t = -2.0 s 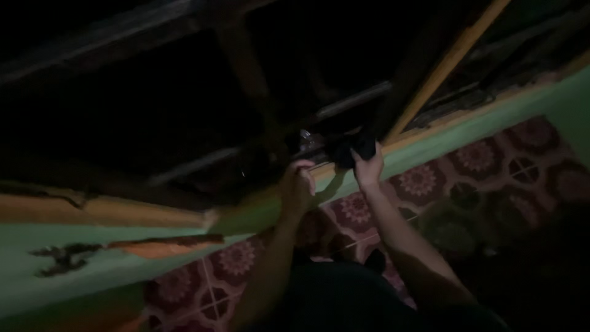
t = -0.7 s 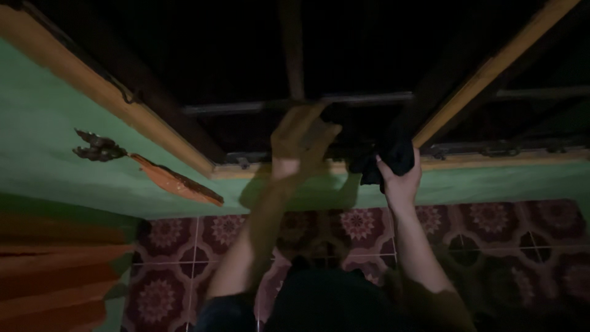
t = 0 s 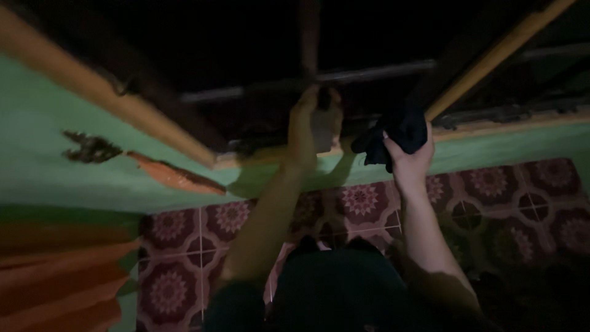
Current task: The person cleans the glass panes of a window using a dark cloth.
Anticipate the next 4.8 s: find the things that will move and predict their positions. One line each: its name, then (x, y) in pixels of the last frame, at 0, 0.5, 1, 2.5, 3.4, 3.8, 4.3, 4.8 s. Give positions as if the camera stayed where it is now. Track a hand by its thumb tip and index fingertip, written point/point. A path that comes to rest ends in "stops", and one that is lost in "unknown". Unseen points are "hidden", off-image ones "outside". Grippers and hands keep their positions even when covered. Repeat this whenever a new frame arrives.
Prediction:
dark cloth: (395, 135) (425, 124) (441, 86) (373, 14) (404, 5) outside (361, 4) outside
small spray bottle: (324, 122) (363, 104) (356, 112) (302, 119) (293, 9) (292, 12) (298, 10) (299, 12)
left hand: (308, 96)/(329, 93) (369, 73)/(373, 105) (373, 102)/(370, 98) (321, 116)/(298, 76) outside outside outside outside
right hand: (385, 137)/(405, 118) (413, 128)/(434, 112) (430, 87)/(450, 72) (348, 46)/(340, 5) (384, 1)/outside (383, 3)/outside (330, 31)/outside outside

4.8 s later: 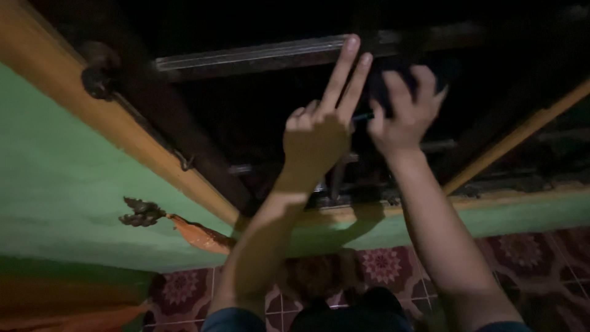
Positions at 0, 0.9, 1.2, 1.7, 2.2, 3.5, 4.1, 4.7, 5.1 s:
dark cloth: (407, 81) (445, 82) (401, 82) (405, 91) (442, 112) (464, 120) (381, 127) (376, 153) (410, 168)
small spray bottle: (350, 125) (347, 121) (349, 125) (341, 134) (354, 122) (372, 174) (332, 187) (329, 202) (333, 205)
left hand: (310, 101)/(359, 55) (305, 102)/(352, 57) (310, 99)/(353, 58) (310, 106)/(354, 66) (340, 97)/(348, 56) (374, 160)/(369, 129) (344, 183)/(331, 159) (343, 198)/(329, 165) (343, 203)/(328, 160)
right hand: (390, 95)/(400, 76) (427, 80)/(445, 60) (370, 109)/(381, 80) (373, 117)/(389, 81) (410, 117)/(443, 95) (435, 137)/(461, 111) (365, 146)/(354, 125) (359, 164)/(362, 144) (400, 170)/(413, 154)

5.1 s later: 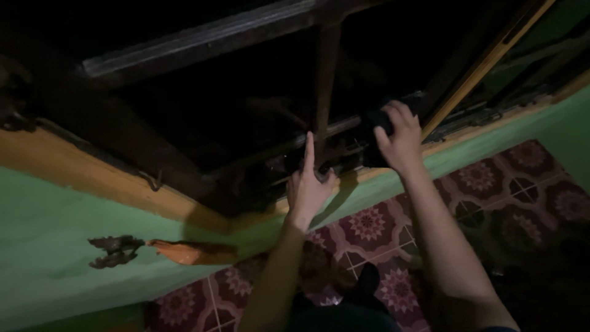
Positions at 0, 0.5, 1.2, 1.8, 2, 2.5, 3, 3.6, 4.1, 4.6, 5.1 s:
dark cloth: (385, 122) (387, 115) (439, 76) (438, 65) (416, 96) (417, 72) (466, 31) (445, 26) (414, 76) (393, 79) (410, 45)
small spray bottle: (322, 177) (324, 170) (389, 145) (375, 137) (369, 136) (365, 142) (352, 127) (354, 131) (351, 127) (329, 135) (322, 134)
left hand: (331, 172)/(306, 133) (336, 167)/(300, 135) (406, 142)/(392, 123) (396, 129)/(389, 112) (388, 129)/(382, 111) (380, 132)/(370, 108) (355, 122)/(335, 85) (352, 120)/(346, 86) (345, 118)/(346, 81) (335, 134)/(328, 96) (329, 134)/(323, 90)
right hand: (376, 126)/(385, 107) (374, 123)/(382, 105) (412, 90)/(443, 62) (422, 69)/(456, 39) (395, 101)/(423, 76) (398, 88)/(427, 56) (442, 42)/(485, 3) (420, 53)/(454, 8) (395, 107)/(396, 77) (367, 102)/(380, 78) (392, 57)/(426, 15)

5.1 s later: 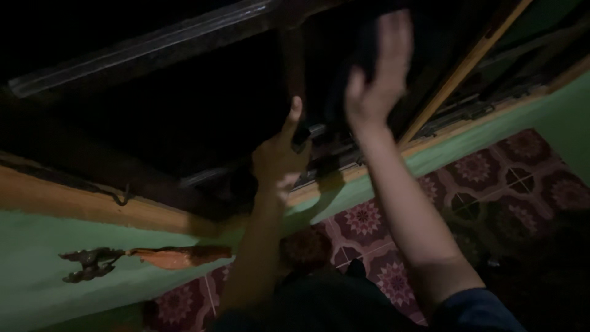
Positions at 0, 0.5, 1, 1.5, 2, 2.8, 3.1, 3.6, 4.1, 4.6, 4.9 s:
dark cloth: (376, 51) (383, 64) (353, 103) (348, 106) (346, 105) (358, 93) (353, 54) (349, 70) (337, 84) (377, 77) (383, 56)
small spray bottle: (300, 140) (292, 146) (298, 146) (303, 153) (304, 163) (307, 145) (306, 146) (307, 140) (302, 142) (320, 141) (334, 140)
left hand: (307, 139)/(296, 98) (301, 143)/(289, 103) (306, 145)/(293, 105) (313, 154)/(300, 108) (310, 162)/(309, 116) (315, 138)/(290, 98) (316, 135)/(295, 100) (318, 136)/(292, 90) (310, 135)/(286, 88) (333, 143)/(306, 94) (344, 136)/(326, 89)
right hand: (360, 63)/(388, 22) (361, 79)/(397, 54) (338, 118)/(353, 92) (335, 121)/(342, 105) (326, 121)/(348, 101) (327, 121)/(344, 95) (328, 81)/(337, 60) (329, 111)/(330, 72) (318, 115)/(326, 85) (358, 92)/(381, 68) (354, 88)/(387, 44)

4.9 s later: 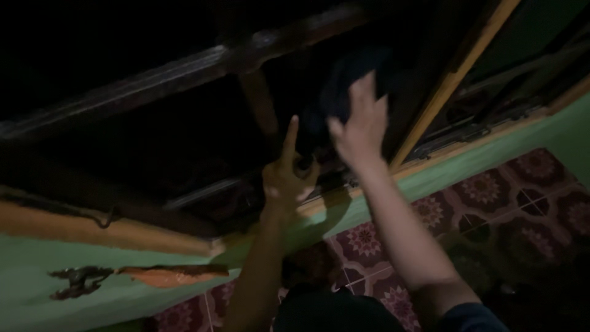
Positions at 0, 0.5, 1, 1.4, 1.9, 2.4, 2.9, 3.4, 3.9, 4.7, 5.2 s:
dark cloth: (352, 87) (362, 118) (364, 81) (366, 85) (312, 89) (328, 81) (316, 82) (333, 75) (394, 69) (366, 124) (328, 125)
small spray bottle: (302, 166) (304, 171) (298, 170) (273, 163) (271, 156) (274, 157) (279, 151) (277, 154) (275, 154) (272, 154) (276, 179)
left hand: (314, 162)/(292, 118) (317, 167)/(302, 127) (309, 166)/(297, 126) (281, 151)/(249, 116) (286, 153)/(250, 112) (284, 147)/(253, 112) (289, 145)/(261, 108) (290, 152)/(259, 110) (285, 149)/(257, 109) (281, 143)/(253, 113) (289, 170)/(259, 140)
right hand: (328, 115)/(353, 76) (340, 131)/(373, 103) (340, 102)/(365, 59) (335, 104)/(349, 65) (295, 117)/(305, 82) (315, 109)/(316, 81) (309, 116)/(303, 84) (314, 117)/(314, 82) (364, 76)/(391, 47) (351, 136)/(380, 110) (317, 154)/(319, 120)

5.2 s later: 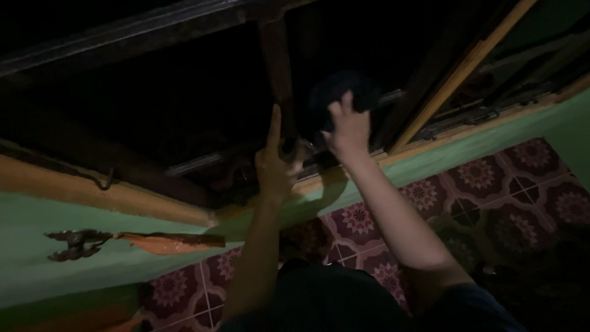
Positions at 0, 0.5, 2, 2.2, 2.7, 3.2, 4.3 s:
dark cloth: (343, 100) (356, 91) (383, 73) (342, 59) (333, 53) (360, 114) (400, 64)
small spray bottle: (289, 149) (291, 150) (287, 162) (284, 156) (288, 161) (290, 164) (295, 153)
left hand: (302, 142)/(274, 106) (304, 144)/(274, 108) (296, 159)/(278, 119) (298, 149)/(270, 113) (305, 152)/(277, 120) (309, 156)/(286, 127) (309, 140)/(288, 110)
right hand: (328, 130)/(335, 94) (321, 121)/(357, 81) (358, 81)/(407, 52) (299, 98)/(324, 57) (296, 88)/(315, 54) (342, 149)/(345, 117) (377, 72)/(426, 42)

